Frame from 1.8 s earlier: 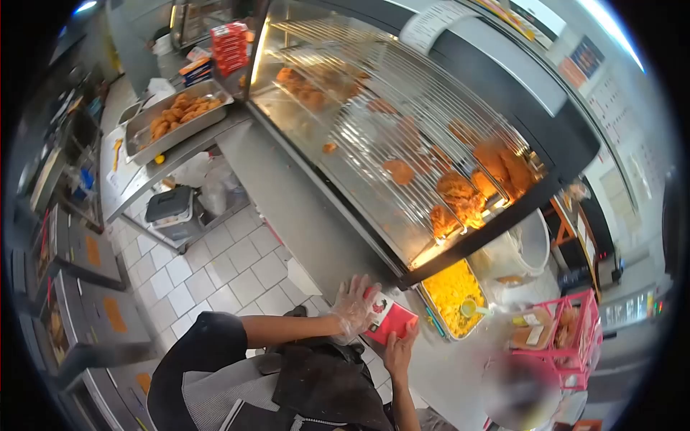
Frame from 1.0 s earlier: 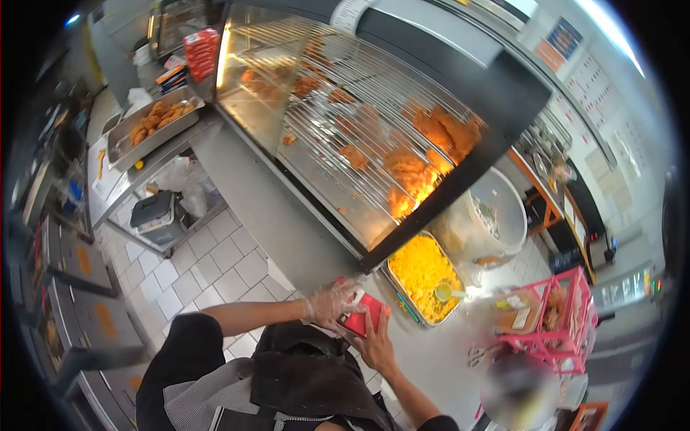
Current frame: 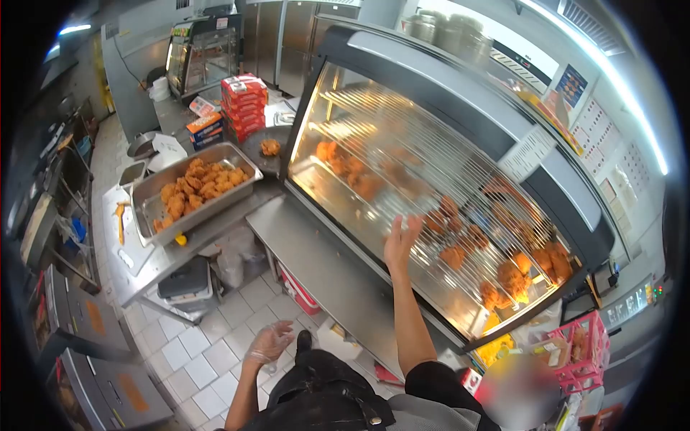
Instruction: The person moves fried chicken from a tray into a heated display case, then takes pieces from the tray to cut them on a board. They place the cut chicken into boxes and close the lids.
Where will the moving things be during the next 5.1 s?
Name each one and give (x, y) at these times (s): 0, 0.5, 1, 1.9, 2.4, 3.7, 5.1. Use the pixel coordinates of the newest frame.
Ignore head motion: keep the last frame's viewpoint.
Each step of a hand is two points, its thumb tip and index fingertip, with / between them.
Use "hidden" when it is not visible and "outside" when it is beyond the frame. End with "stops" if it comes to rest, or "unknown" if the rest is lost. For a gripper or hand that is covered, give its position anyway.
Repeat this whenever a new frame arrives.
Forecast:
sliding glass door: (361, 156) (375, 155) (403, 177) (432, 202) (419, 196) (464, 243) (464, 243)
handful of fried chicken: hidden hidden hidden hidden (185, 174) (316, 124) hidden
left hand: (292, 338)/(290, 324) (268, 265)/(265, 259) (278, 155)/(282, 151) (279, 199)/(283, 193) (180, 183)/(187, 162) (308, 115)/(319, 107) (364, 100)/(364, 87)
right hand: (398, 220)/(416, 216) (422, 223)/(403, 218) (445, 242)/(423, 240) (393, 214)/(392, 209) (380, 173)/(410, 187) (366, 232)/(368, 231) (355, 264)/(359, 265)

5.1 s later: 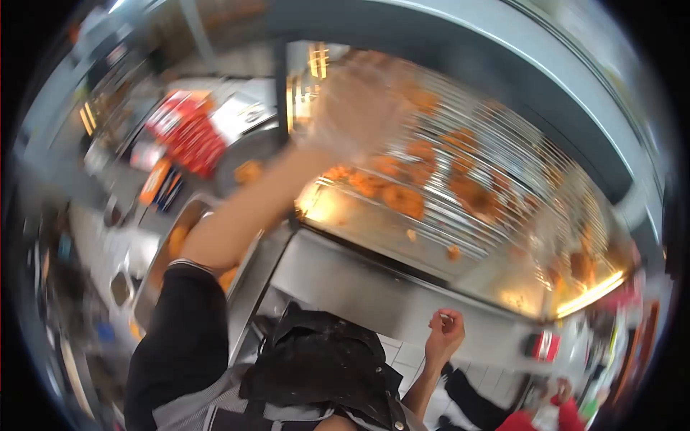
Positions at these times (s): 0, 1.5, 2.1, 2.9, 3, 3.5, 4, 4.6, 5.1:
handful of fried chicken: hidden (197, 248) (190, 198) (371, 67) (373, 72) (408, 96) stops
handful of fried chicken: hidden hidden hidden hidden hidden (209, 248) (205, 251) (227, 239) (203, 244)
left hand: (403, 100)/(393, 72) (199, 247)/(198, 237) (225, 209)/(232, 183) (399, 54)/(391, 48) (396, 78)/(400, 57) (210, 245)/(205, 238) (210, 261)/(202, 235) (234, 238)/(226, 220) (203, 237)/(209, 226)
right hand: (436, 313)/(440, 312) (359, 401)/(359, 405) (391, 351)/(390, 352) (378, 361)/(379, 360) (378, 363)/(378, 361) (415, 388)/(413, 387) (387, 344)/(384, 343) (371, 366)/(373, 366) (365, 382)/(370, 382)

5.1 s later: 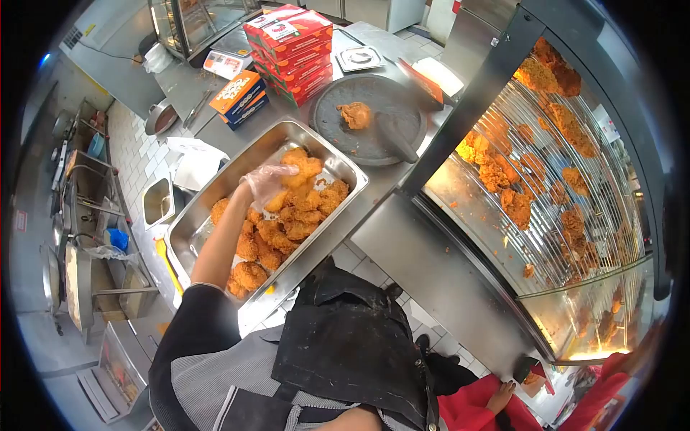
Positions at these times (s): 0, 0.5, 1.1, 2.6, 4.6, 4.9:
handful of fried chicken: (294, 176) (311, 202) (629, 230) hidden hidden hidden
left hand: (301, 169)/(303, 157) (316, 208)/(314, 187) (630, 261)/(621, 211) (527, 302)/(561, 259) (233, 295)/(240, 235) (315, 318)/(319, 286)
right hand: (395, 359)/(398, 360) (403, 322)/(409, 321) (410, 337)/(407, 337) (414, 342)/(409, 345) (245, 359)/(245, 354) (263, 379)/(270, 374)

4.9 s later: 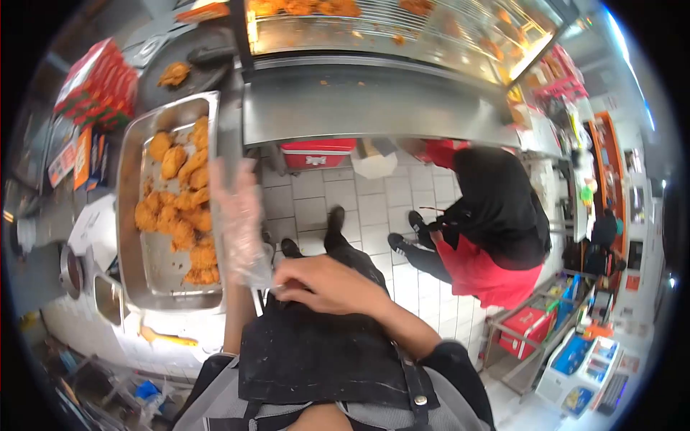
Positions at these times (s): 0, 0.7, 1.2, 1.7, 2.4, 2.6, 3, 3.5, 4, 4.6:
large steel tray: (172, 203) (172, 203) (172, 203) (172, 203) (175, 209) (174, 218) (161, 144) (155, 152) stops
left hand: (254, 182)/(235, 164) (142, 220)/(139, 206) (147, 246)/(131, 223) (155, 187)/(148, 202) (172, 303)/(172, 309) (171, 312)/(168, 311) (144, 232)/(147, 235) (161, 297)/(159, 303) (215, 342)/(205, 360) (139, 227)/(133, 219)
right hand: (285, 298)/(284, 286) (332, 279)/(332, 265) (348, 275)/(350, 263) (337, 276)/(339, 264) (212, 215)/(220, 201) (222, 219)/(222, 207) (197, 145)/(206, 138) (214, 235)/(217, 222) (216, 259)/(212, 241) (225, 256)/(216, 246)

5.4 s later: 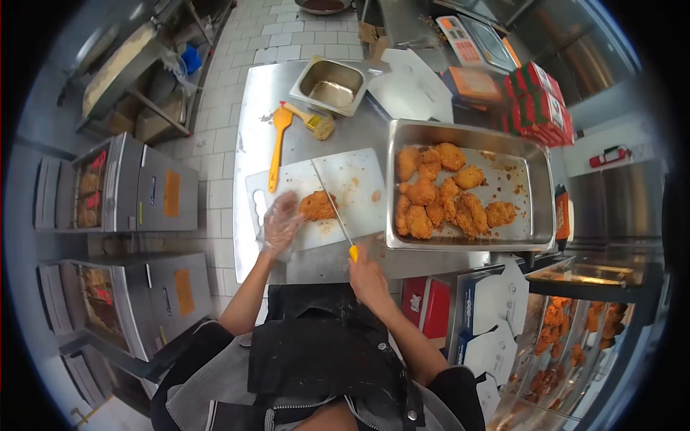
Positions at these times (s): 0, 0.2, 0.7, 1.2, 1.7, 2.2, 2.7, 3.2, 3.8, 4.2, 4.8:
yellow-handled knife: (341, 223) (340, 219) (333, 203) (361, 208) (349, 211) (346, 206) (346, 188) (334, 192) (367, 203) (367, 213) (367, 213)
fried chicken piece: (318, 206) (328, 203) (333, 196) (335, 194) (333, 200) (337, 203) (337, 195) (339, 188) (330, 188) (358, 189) (487, 295)
left hand: (307, 215)/(294, 192) (308, 209)/(304, 199) (309, 205)/(307, 194) (326, 202)/(340, 178) (332, 224)/(323, 187) (331, 215)/(322, 187) (329, 209)/(319, 184) (323, 209)/(318, 188) (349, 199)/(350, 190) (392, 205)/(392, 200) (487, 202)/(488, 193)
right hand: (352, 259)/(360, 248) (352, 255)/(360, 241) (339, 238)/(348, 225) (355, 242)/(366, 230) (349, 247)/(359, 241) (351, 245)/(361, 233) (352, 224)/(362, 212) (341, 226)/(349, 211) (356, 235)/(375, 224) (422, 334)/(427, 331) (444, 349)/(445, 345)

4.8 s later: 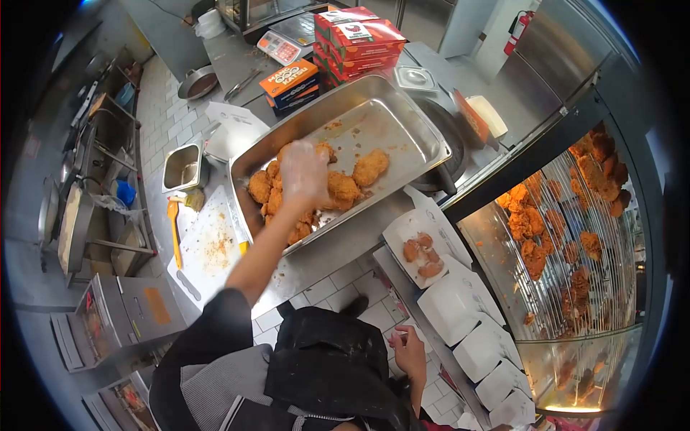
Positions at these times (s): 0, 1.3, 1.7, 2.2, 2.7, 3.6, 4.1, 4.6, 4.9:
yellow-handled knife: (244, 246) (208, 253) (200, 242) (195, 249) (211, 243) (253, 277) stops
fried chicken piece: (302, 159) (225, 247) (224, 244) (223, 245) (221, 245) (271, 243) (455, 321) stops
fried chicken piece: (325, 153) (325, 153) (325, 153) (325, 153) (325, 153) (325, 153) (325, 153) (299, 155) (290, 138)
left hand: (322, 170)/(316, 163) (208, 261)/(201, 253) (210, 263)/(204, 255) (209, 260)/(202, 253) (211, 258)/(206, 251) (279, 251)/(284, 242) (436, 293)/(445, 269) (303, 161)/(297, 146) (293, 145)/(284, 127)
right hand: (396, 335)/(398, 329) (235, 280)/(241, 270) (227, 262)/(231, 252) (219, 262)/(222, 249) (237, 263)/(243, 253) (329, 333)/(337, 330) (396, 347)/(399, 345) (378, 341)/(382, 338) (294, 311)/(301, 303)

